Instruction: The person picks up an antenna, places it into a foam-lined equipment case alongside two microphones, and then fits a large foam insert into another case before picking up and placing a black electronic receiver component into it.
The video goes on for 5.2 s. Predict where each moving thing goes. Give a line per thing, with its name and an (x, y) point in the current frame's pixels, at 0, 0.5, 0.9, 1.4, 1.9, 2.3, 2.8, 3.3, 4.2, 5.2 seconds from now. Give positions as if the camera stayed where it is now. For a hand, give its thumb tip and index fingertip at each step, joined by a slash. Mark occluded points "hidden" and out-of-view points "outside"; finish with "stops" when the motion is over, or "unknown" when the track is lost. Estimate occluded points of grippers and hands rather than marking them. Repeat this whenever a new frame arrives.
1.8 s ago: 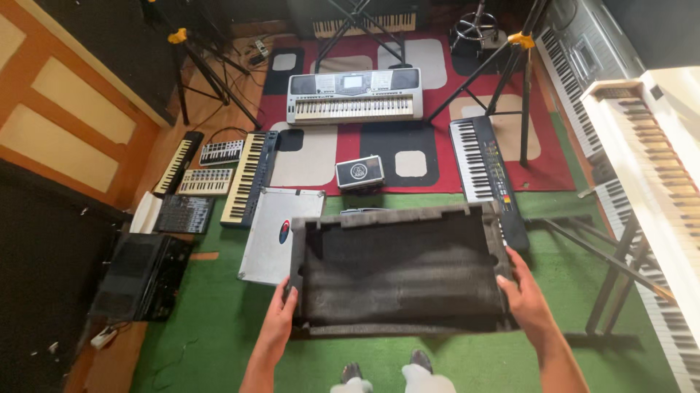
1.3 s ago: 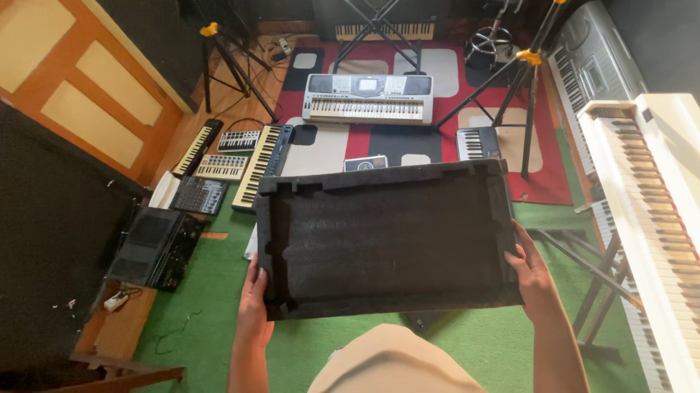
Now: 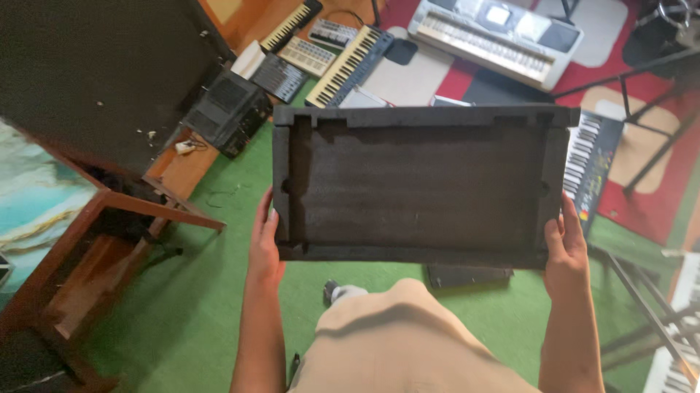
large dark gray foam insert: (419, 186) (347, 175) (261, 171) (142, 180) (67, 214) (37, 237) outside outside outside outside
left hand: (274, 213)/(275, 188) (207, 221)/(207, 199) (133, 255)/(128, 234) (42, 311)/(31, 297) (15, 359)/outside (10, 380)/outside outside outside outside outside
right hand: (550, 225)/(560, 194) (468, 183)/(472, 156) (378, 151)/(376, 126) (253, 123)/(245, 103) (158, 123)/(137, 107) (119, 138)/(93, 125) (63, 153)/(35, 144) (16, 187)/outside outside outside

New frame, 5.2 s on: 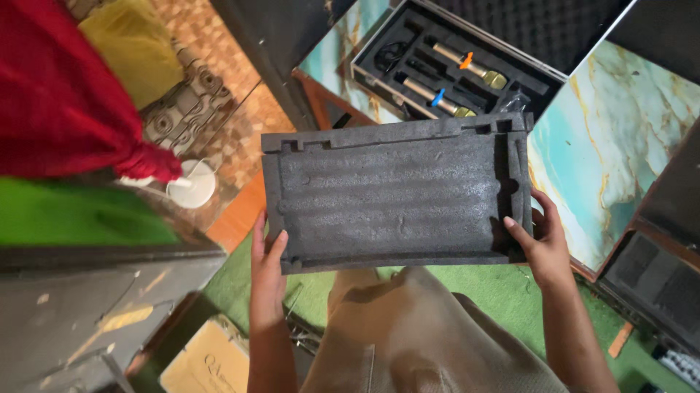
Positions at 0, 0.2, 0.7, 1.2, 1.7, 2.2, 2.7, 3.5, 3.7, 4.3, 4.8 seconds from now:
large dark gray foam insert: (398, 194) (405, 170) (412, 108) (422, 86) (449, 69) (456, 71) (461, 75) (464, 69) (468, 66) (471, 68) (463, 54)
left hand: (284, 232)/(266, 209) (300, 201)/(279, 177) (311, 108)/(302, 82) (328, 59)/(324, 38) (355, 47)/(351, 26) (365, 49)/(361, 28) (368, 59)/(365, 36) (380, 51)/(376, 33) (403, 34)/(398, 7) (427, 25)/outside (458, 64)/(467, 29)
right hand: (508, 221)/(530, 191) (513, 199)/(535, 175) (497, 162)/(518, 154) (494, 152)/(514, 147) (518, 136)/(538, 132) (526, 134)/(545, 128) (527, 137)/(548, 125) (517, 132)/(554, 121) (523, 106)/(568, 95) (526, 78)/(560, 63) (468, 44)/(497, 23)

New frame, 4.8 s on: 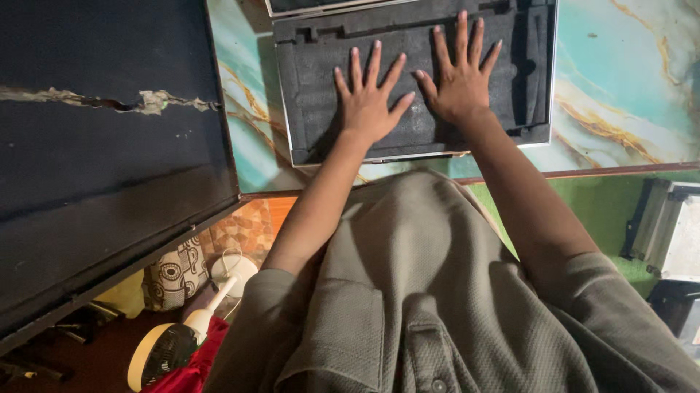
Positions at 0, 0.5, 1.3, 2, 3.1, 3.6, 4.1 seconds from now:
large dark gray foam insert: (413, 83) (421, 86) (442, 74) (439, 77) (460, 93) (435, 86) (432, 77)
left hand: (413, 96)/(404, 52) (389, 97)/(369, 53) (356, 103)/(340, 64) (355, 101)/(339, 63) (367, 74)/(345, 32) (382, 66)/(370, 22) (395, 61)/(382, 13)
right hand: (414, 73)/(437, 26) (464, 79)/(496, 36) (546, 104)/(588, 69) (533, 107)/(582, 69) (530, 78)/(577, 42) (483, 49)/(506, 12) (449, 47)/(470, 4)

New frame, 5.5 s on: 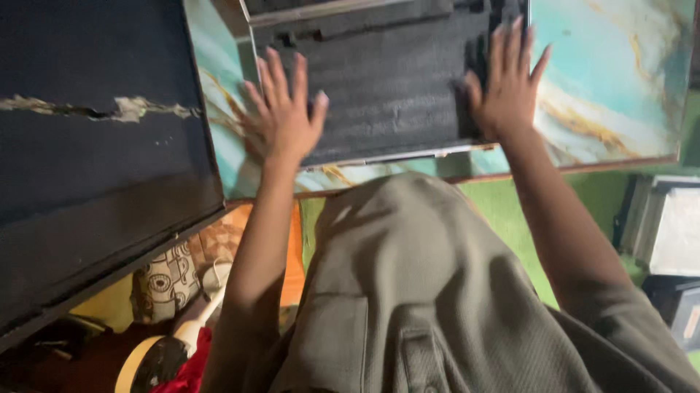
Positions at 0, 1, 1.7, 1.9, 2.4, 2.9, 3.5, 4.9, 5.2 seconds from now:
large dark gray foam insert: (396, 87) (392, 82) (392, 88) (389, 91) (390, 86) (395, 87) (388, 78) (366, 87) (366, 87)
left hand: (324, 95)/(299, 56) (398, 109)/(386, 64) (366, 94)/(349, 55) (358, 94)/(341, 56) (359, 97)/(343, 56) (354, 91)/(340, 47) (309, 75)/(285, 37) (330, 107)/(310, 56) (325, 77)/(314, 34)
right hand: (466, 68)/(504, 24) (397, 95)/(406, 54) (408, 90)/(424, 47) (414, 84)/(425, 44) (421, 89)/(433, 45) (431, 88)/(450, 40) (466, 64)/(507, 19) (461, 93)/(476, 41) (448, 74)/(457, 38)

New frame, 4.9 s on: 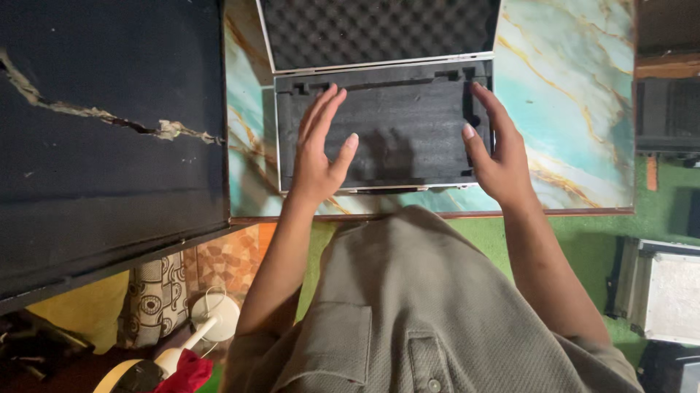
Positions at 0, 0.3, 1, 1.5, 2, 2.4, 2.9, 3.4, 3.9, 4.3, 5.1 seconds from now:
left hand: (353, 136)/(340, 93) (350, 110)/(345, 75) (365, 85)/(353, 88) (423, 148)/(429, 148) (469, 239)/(490, 243) (510, 353)/(535, 361) outside outside outside outside outside
right hand: (467, 131)/(479, 89) (456, 114)/(464, 85) (460, 150)/(465, 157) (471, 301)/(484, 303) outside outside outside outside outside outside outside

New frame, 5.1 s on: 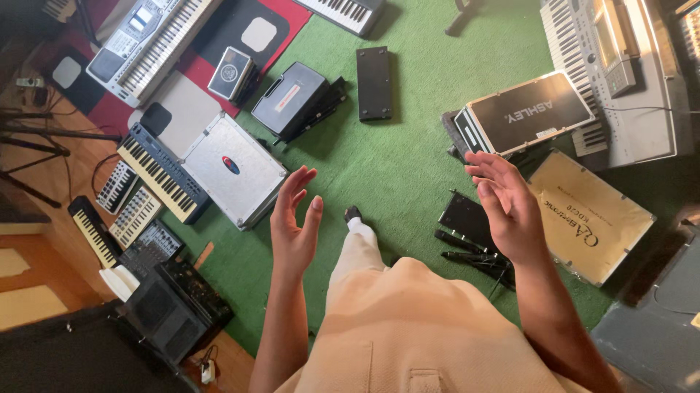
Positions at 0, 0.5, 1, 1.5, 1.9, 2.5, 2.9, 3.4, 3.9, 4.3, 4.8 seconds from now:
left hand: (319, 200)/(303, 170) (292, 118)/(282, 88) (277, 39)/(272, 10) outside outside outside outside outside (356, 30)/(349, 26) (364, 61)/(353, 61) (370, 70)/(358, 70)
right hand: (481, 185)/(479, 157) (445, 111)/(447, 85) (419, 46)/(425, 22) outside outside outside outside outside (407, 34)/(413, 26) (399, 53)/(408, 44) (390, 58)/(400, 52)

